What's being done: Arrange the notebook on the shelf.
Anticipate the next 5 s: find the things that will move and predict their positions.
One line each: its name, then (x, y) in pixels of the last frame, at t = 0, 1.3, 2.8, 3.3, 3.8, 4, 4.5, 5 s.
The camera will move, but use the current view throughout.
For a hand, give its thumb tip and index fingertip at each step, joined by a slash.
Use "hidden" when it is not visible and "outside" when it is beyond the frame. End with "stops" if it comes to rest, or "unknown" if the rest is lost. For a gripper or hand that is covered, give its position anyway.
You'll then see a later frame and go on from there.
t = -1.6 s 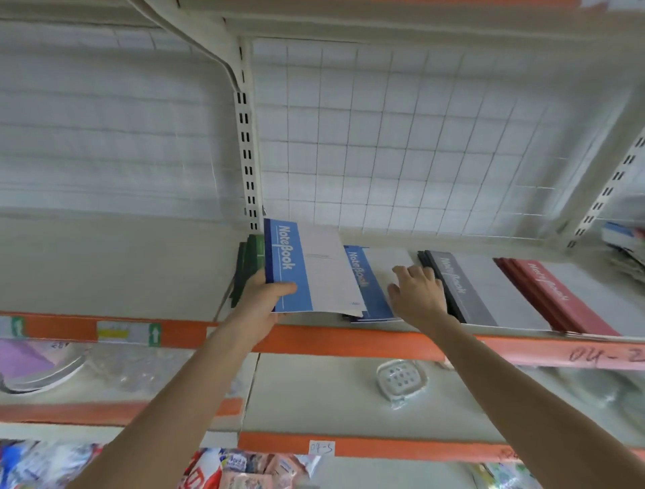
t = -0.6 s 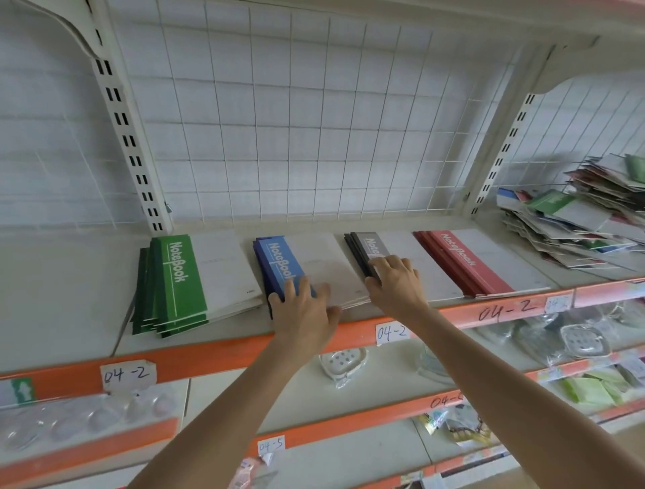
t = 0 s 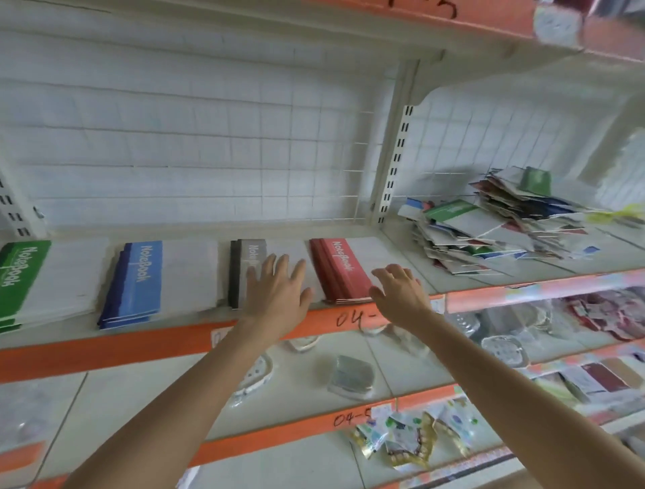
green and white notebook: (466, 217) (464, 209) (395, 233) (413, 287) (420, 275) (419, 268) (386, 272) (380, 269)
red and white notebook: hidden (511, 227) (445, 242) (435, 237) (426, 230) (414, 235) (388, 246) (387, 249)
gray and white notebook: hidden hidden (512, 209) (488, 214) (480, 206) (442, 210) (412, 222) (422, 227)
blue and white notebook: hidden hidden hidden (558, 185) (558, 185) (558, 185) (483, 206) (497, 201)
left hand: (310, 284)/(301, 255) (416, 205)/(419, 223) (401, 230)/(411, 246) (406, 244)/(403, 240) (407, 229)/(403, 229) (412, 213)/(411, 220) (389, 229)/(391, 223) (391, 221)/(396, 226)
right hand: (371, 284)/(373, 268) (477, 225)/(471, 225) (473, 238)/(459, 246) (442, 228)/(449, 227) (458, 223)/(457, 229) (437, 235)/(426, 235) (438, 229)/(442, 226) (462, 214)/(455, 216)

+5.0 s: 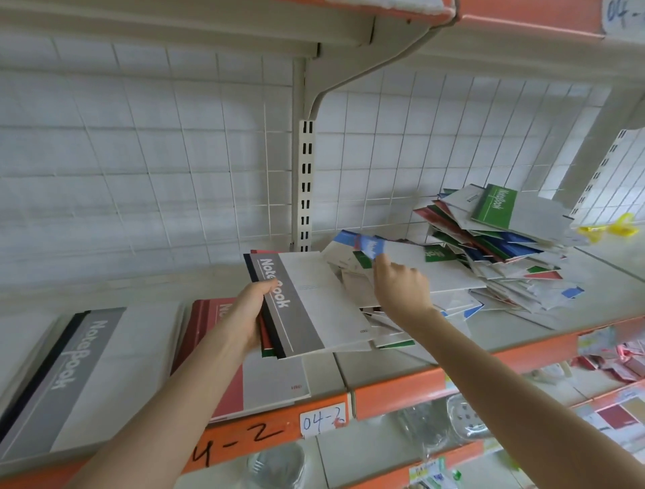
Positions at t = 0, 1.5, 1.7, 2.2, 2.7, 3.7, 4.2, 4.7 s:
green and white notebook: (269, 352) hidden hidden outside hidden hidden hidden hidden
gray and white notebook: (310, 300) (342, 375) (309, 404) outside hidden hidden hidden hidden
blue and white notebook: (413, 262) (314, 368) (284, 397) outside hidden outside outside outside
green and white notebook: (365, 264) (307, 313) (268, 324) (110, 404) outside outside outside outside
left hand: (285, 282)/(289, 291) (283, 312)/(285, 315) (245, 327)/(244, 330) outside/(39, 436) outside outside outside outside
right hand: (386, 265)/(381, 266) (366, 336)/(347, 338) (330, 318)/(318, 311) (169, 420)/(162, 413) outside outside outside outside

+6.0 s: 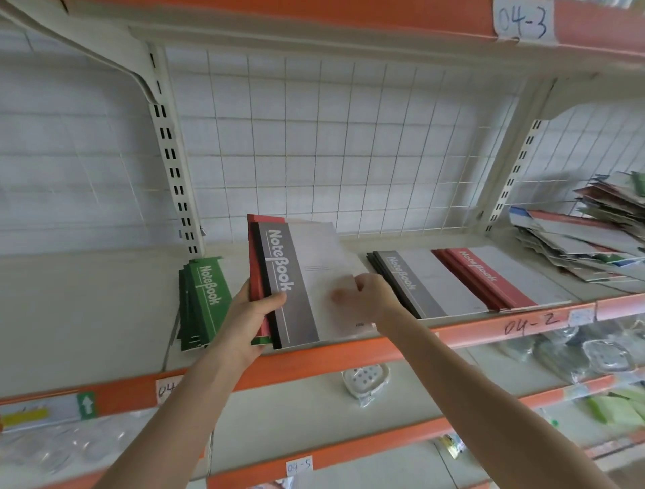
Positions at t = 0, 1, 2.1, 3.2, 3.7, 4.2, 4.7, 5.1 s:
green and white notebook: (262, 341) (395, 309) (458, 269) (238, 293) (238, 293) hidden hidden hidden
red and white notebook: (257, 277) (385, 259) (511, 272) stops
gray and white notebook: (312, 282) (428, 282) stops
left hand: (290, 291)/(280, 273) (401, 277)/(390, 257) (452, 285)/(444, 268) (261, 311)/(246, 290) (315, 292)/(302, 272) (511, 292)/(490, 272) (566, 267)/(545, 249) (528, 239)/(515, 224)
right hand: (334, 295)/(342, 300) (451, 263)/(454, 274) (517, 274)/(521, 260) (301, 300)/(298, 290) (367, 293)/(365, 280) (565, 291)/(560, 282) (628, 258)/(624, 257) (544, 223)/(546, 221)

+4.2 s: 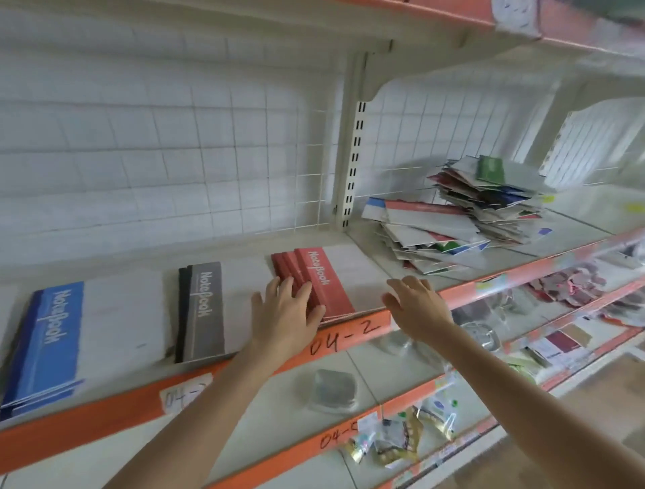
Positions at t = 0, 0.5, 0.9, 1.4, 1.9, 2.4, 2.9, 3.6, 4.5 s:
red and white notebook: (428, 219) (428, 219) (428, 219) (427, 216) (395, 235) (382, 252) (396, 255) (355, 256) (352, 260)
gray and white notebook: hidden hidden hidden hidden (462, 210) (443, 216) (430, 212) (414, 254) (410, 253)
blue and white notebook: (374, 209) (374, 209) (374, 209) (374, 209) (374, 209) (374, 209) (374, 209) (397, 216) (382, 223)
left hand: (321, 303)/(309, 279) (397, 263)/(382, 244) (368, 234)/(358, 218) (370, 219)/(370, 221) (358, 222)/(380, 234) (384, 254)/(374, 254) (386, 248)/(388, 256) (384, 258)/(369, 264) (369, 254)/(370, 260)
right hand: (385, 292)/(387, 281) (459, 246)/(459, 244) (389, 215)/(397, 211) (408, 214)/(403, 214) (433, 238)/(421, 245) (424, 228)/(429, 229) (444, 217)/(432, 213) (420, 224)/(414, 217) (450, 224)/(441, 220)

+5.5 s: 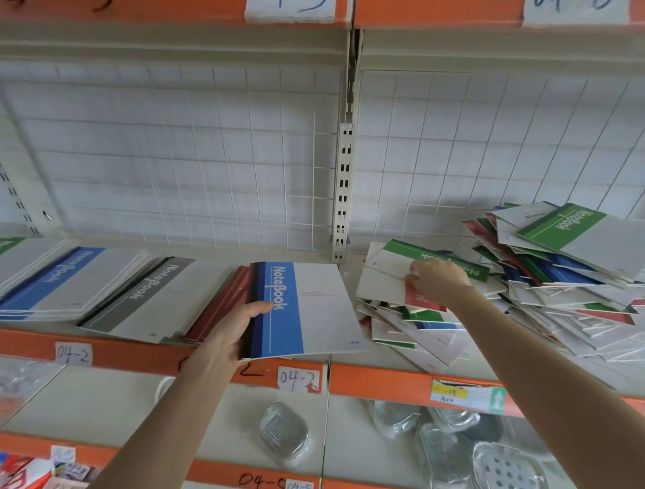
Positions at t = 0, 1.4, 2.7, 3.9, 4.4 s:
red and white notebook: hidden (184, 303) outside outside outside
gray and white notebook: (252, 318) hidden hidden outside outside
blue and white notebook: (307, 308) (214, 310) outside (22, 271) (107, 277)
green and white notebook: (423, 270) (267, 304) outside hidden (4, 267)
left hand: (277, 304)/(279, 317) (217, 312)/(227, 312) outside outside outside
right hand: (408, 270)/(415, 271) (289, 312)/(292, 307) outside outside (31, 289)/(57, 282)

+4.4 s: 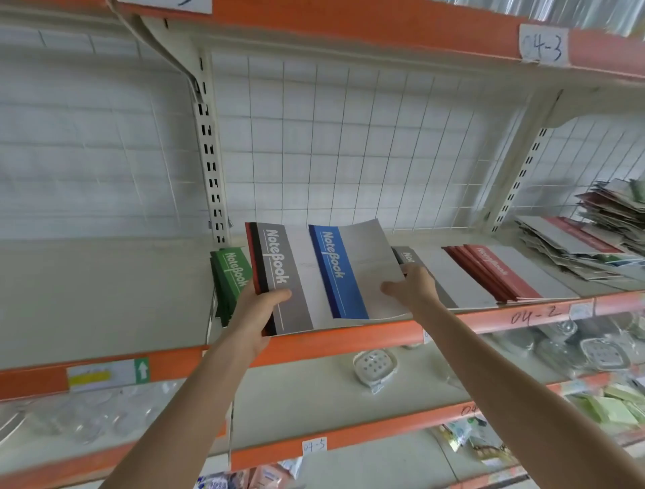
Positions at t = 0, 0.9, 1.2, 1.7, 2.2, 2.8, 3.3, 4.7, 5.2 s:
red and white notebook: (251, 262) (278, 261) (340, 273) (398, 269) (445, 260) (509, 271) (515, 279) stops
gray and white notebook: (287, 277) (328, 276) (392, 282) (462, 281) (445, 279) stops
blue and white notebook: (358, 272) (336, 276) (329, 277) stops
red and white notebook: (569, 234) (569, 234) (569, 234) (569, 234) (569, 234) (569, 234) (569, 234) (567, 220) (549, 234)
left hand: (291, 292)/(282, 272) (316, 293)/(307, 269) (359, 287)/(350, 270) (395, 273)/(381, 263) (445, 270)/(434, 259) (507, 278)/(476, 241) (529, 282)/(504, 277) (521, 212)/(533, 227) (546, 243)/(545, 241)
right hand: (382, 286)/(389, 277) (360, 278)/(365, 293) (422, 302)/(419, 301) (485, 290)/(488, 287) (496, 276)/(495, 265) (570, 276)/(568, 266) (553, 277)/(555, 266) (622, 202)/(625, 214) (599, 208)/(584, 217)

